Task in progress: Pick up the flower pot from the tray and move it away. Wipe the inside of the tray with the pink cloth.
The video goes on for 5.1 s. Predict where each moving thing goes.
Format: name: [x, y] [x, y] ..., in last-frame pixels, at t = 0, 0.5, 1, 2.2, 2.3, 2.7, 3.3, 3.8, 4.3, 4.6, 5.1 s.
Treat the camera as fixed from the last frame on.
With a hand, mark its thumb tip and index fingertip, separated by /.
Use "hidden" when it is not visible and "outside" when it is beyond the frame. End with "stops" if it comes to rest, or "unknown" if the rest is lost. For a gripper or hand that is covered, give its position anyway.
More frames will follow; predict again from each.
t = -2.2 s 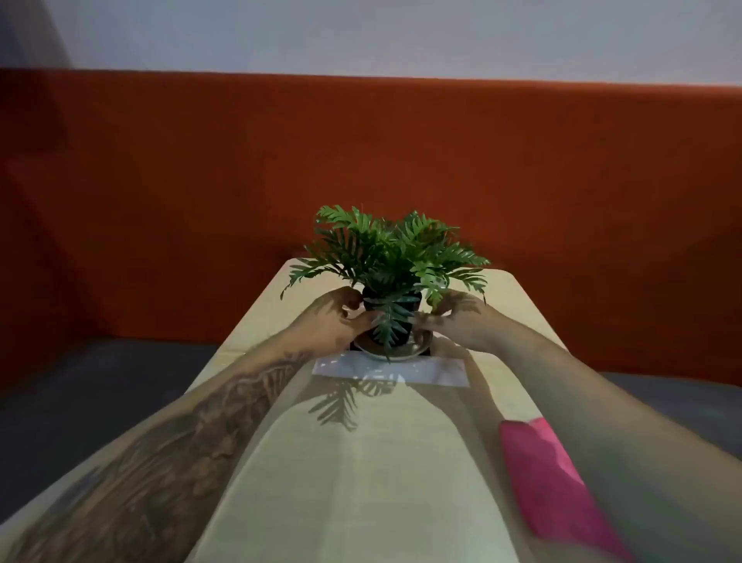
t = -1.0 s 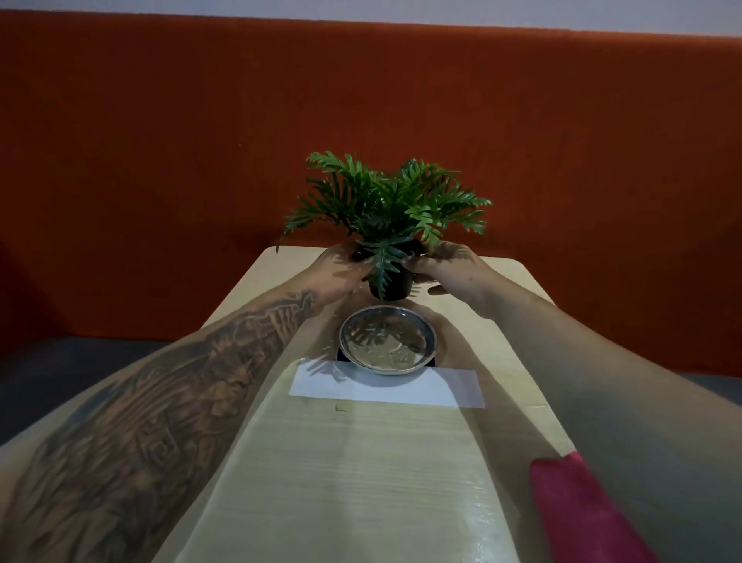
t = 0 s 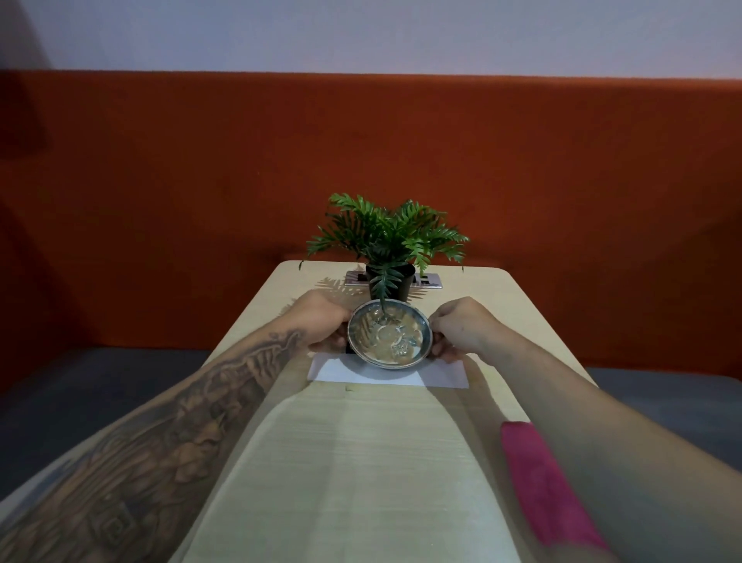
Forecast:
round metal tray: [390, 334] [401, 348] [407, 379] [411, 415] [414, 421] [412, 423] [409, 422] stops
pink cloth: [545, 488] [545, 488] [545, 488] [431, 406] [422, 396] [407, 388] [405, 383] [403, 384] [409, 383] [404, 382] [394, 393]
left hand: [343, 322]/[351, 333] [354, 345]/[361, 348] [355, 395]/[357, 399] [367, 428]/[368, 409] [370, 431]/[371, 407] [371, 435]/[373, 404] [364, 430]/[368, 399] [365, 434]/[371, 402] [360, 434]/[365, 400] stops
right hand: [441, 330]/[428, 337] [454, 344]/[443, 350] [505, 401]/[500, 395] [419, 425]/[412, 375] [411, 410]/[400, 371] [395, 396]/[389, 367] [392, 389]/[388, 359] [385, 389]/[384, 365] [396, 387]/[388, 367] [392, 386]/[384, 364] [376, 398]/[371, 383]

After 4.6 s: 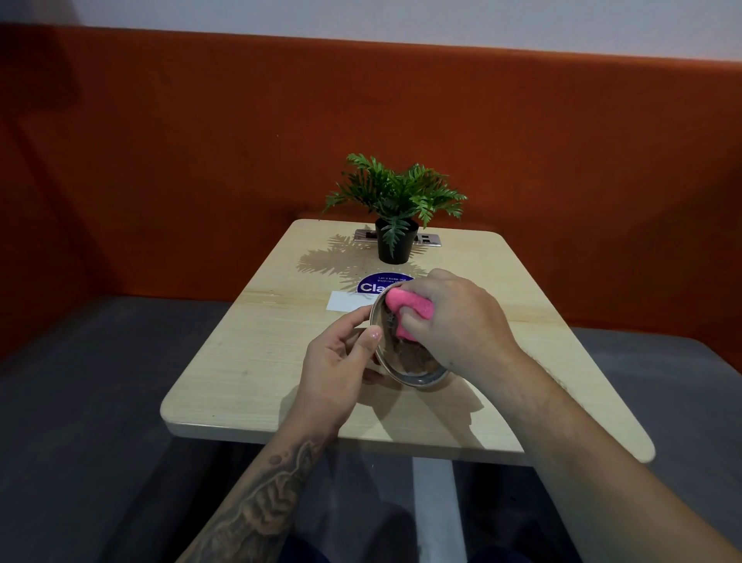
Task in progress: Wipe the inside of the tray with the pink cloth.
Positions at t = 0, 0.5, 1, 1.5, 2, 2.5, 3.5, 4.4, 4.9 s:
round metal tray: [409, 337] [409, 339] [411, 338] [411, 338] [410, 336] [408, 331] [398, 330] [396, 328] [400, 333]
pink cloth: [409, 304] [401, 312] [407, 306] [415, 306] [422, 308] [429, 309] [433, 330] [438, 328] [443, 344]
left hand: [375, 329]/[383, 305] [375, 331]/[384, 307] [375, 331]/[384, 307] [376, 332]/[386, 308] [375, 331]/[380, 306] [370, 329]/[375, 306] [363, 325]/[369, 301] stops
right hand: [402, 297]/[395, 283] [390, 303]/[385, 297] [392, 296]/[393, 295] [401, 295]/[406, 296] [410, 296]/[416, 296] [417, 300]/[413, 296] [422, 322]/[424, 320] [429, 319]/[422, 312] [428, 329]/[427, 331]

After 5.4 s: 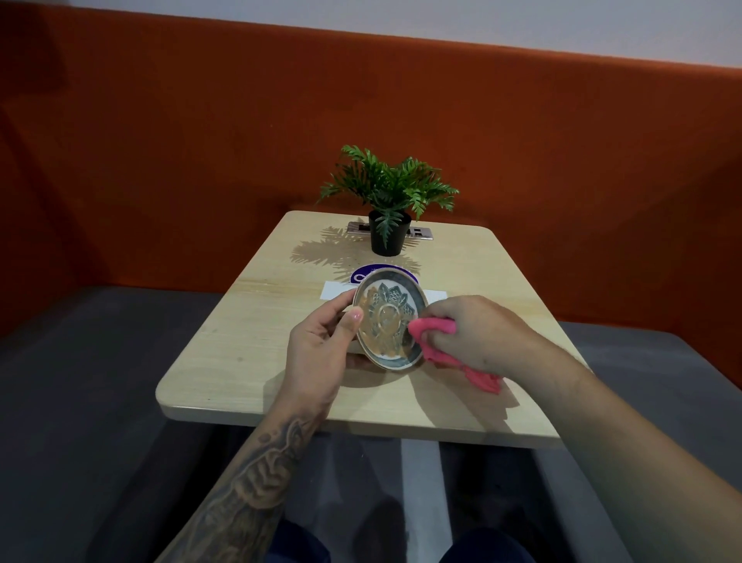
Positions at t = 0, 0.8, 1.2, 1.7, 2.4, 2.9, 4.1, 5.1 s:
round metal tray: [390, 318] [389, 317] [387, 315] [385, 312] [378, 305] [371, 294] [409, 344] [408, 342]
pink cloth: [436, 341] [436, 330] [439, 323] [436, 338] [444, 340] [444, 317] [444, 294] [432, 300]
left hand: [354, 312]/[360, 290] [354, 311]/[361, 289] [352, 310]/[356, 286] [348, 310]/[350, 287] [342, 306]/[346, 284] [334, 308]/[342, 291] [361, 302]/[388, 319] [357, 305]/[385, 323]
right hand: [424, 322]/[418, 332] [427, 323]/[419, 324] [432, 310]/[423, 314] [425, 327]/[421, 335] [424, 309]/[422, 316] [449, 268]/[451, 273] [415, 273]/[416, 258] [408, 296]/[399, 272]

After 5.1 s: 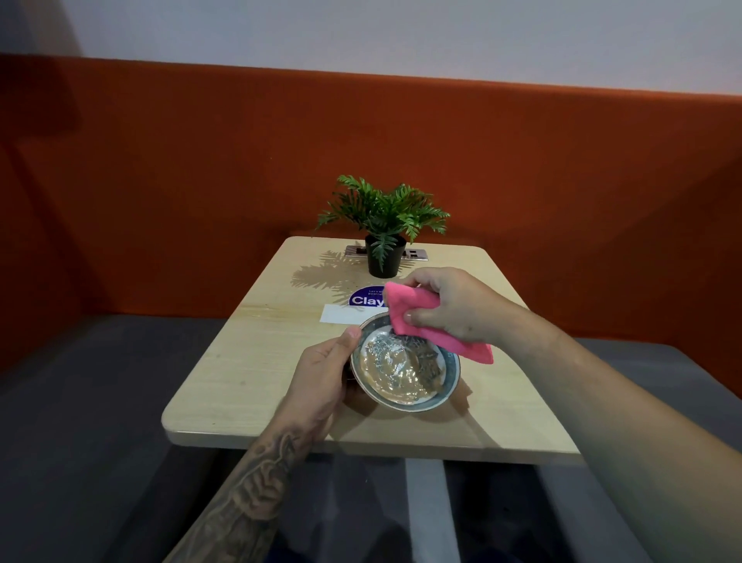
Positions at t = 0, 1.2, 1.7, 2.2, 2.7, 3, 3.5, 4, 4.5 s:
round metal tray: [405, 361] [395, 342] [391, 336] [405, 341] [403, 340] [393, 334] stops
pink cloth: [427, 320] [445, 334] [443, 332] [431, 303] [438, 317] [441, 326] [461, 318] [453, 339] [444, 333]
left hand: [355, 327]/[382, 343] [349, 328]/[374, 335] [347, 329]/[365, 331] [371, 334]/[382, 353] [375, 337]/[389, 354] [365, 333]/[381, 341] [364, 332]/[378, 339] [370, 336]/[382, 344] [368, 336]/[384, 345]
right hand: [403, 317]/[395, 294] [415, 309]/[425, 296] [415, 304]/[425, 293] [413, 298]/[406, 275] [415, 298]/[415, 283] [418, 301]/[423, 286] [444, 290]/[446, 267] [433, 325]/[426, 306] [437, 319]/[425, 299]

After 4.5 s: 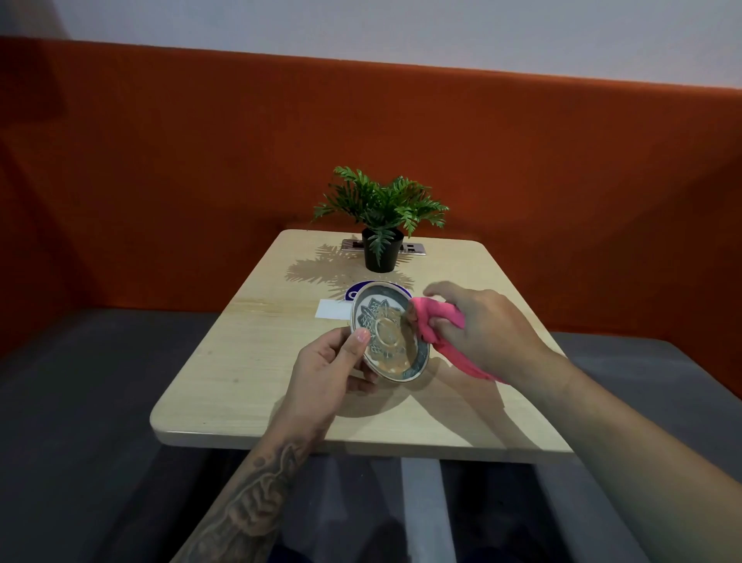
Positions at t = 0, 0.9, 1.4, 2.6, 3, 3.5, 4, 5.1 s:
pink cloth: [443, 330] [443, 330] [417, 317] [403, 325] [401, 330] [392, 341] [393, 332] [406, 337]
right hand: [436, 315]/[424, 295] [433, 309]/[418, 305] [412, 306]/[396, 297] [398, 317]/[380, 304] [395, 327]/[377, 313] [385, 338]/[370, 327] [387, 329]/[368, 319] [400, 330]/[381, 321]

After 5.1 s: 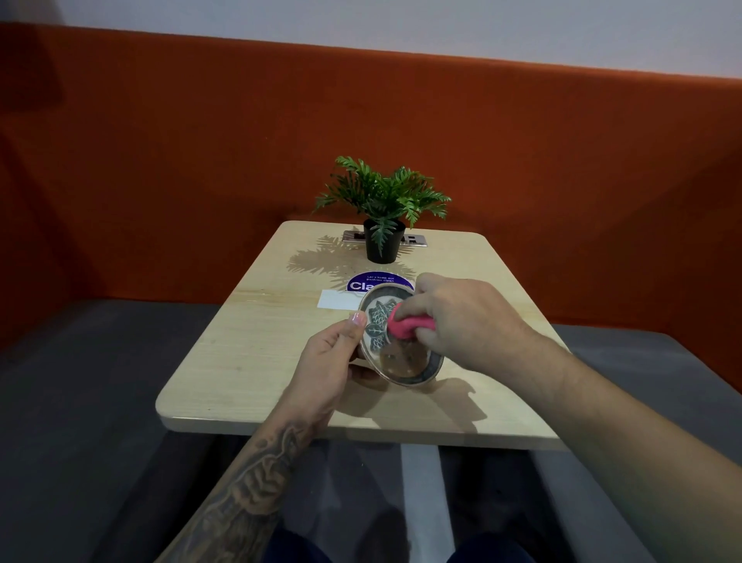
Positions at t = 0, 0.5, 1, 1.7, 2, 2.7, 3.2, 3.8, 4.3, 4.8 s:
pink cloth: [408, 325] [406, 331] [409, 330] [424, 320] [414, 321] [407, 308] [396, 313] [419, 322] [426, 339] [426, 327]
right hand: [403, 319]/[383, 310] [405, 326]/[385, 318] [407, 327]/[387, 318] [421, 316]/[403, 310] [408, 315]/[392, 307] [403, 297]/[408, 296] [380, 310]/[379, 301] [419, 317]/[408, 313] [421, 328]/[412, 332] [419, 322]/[416, 325]

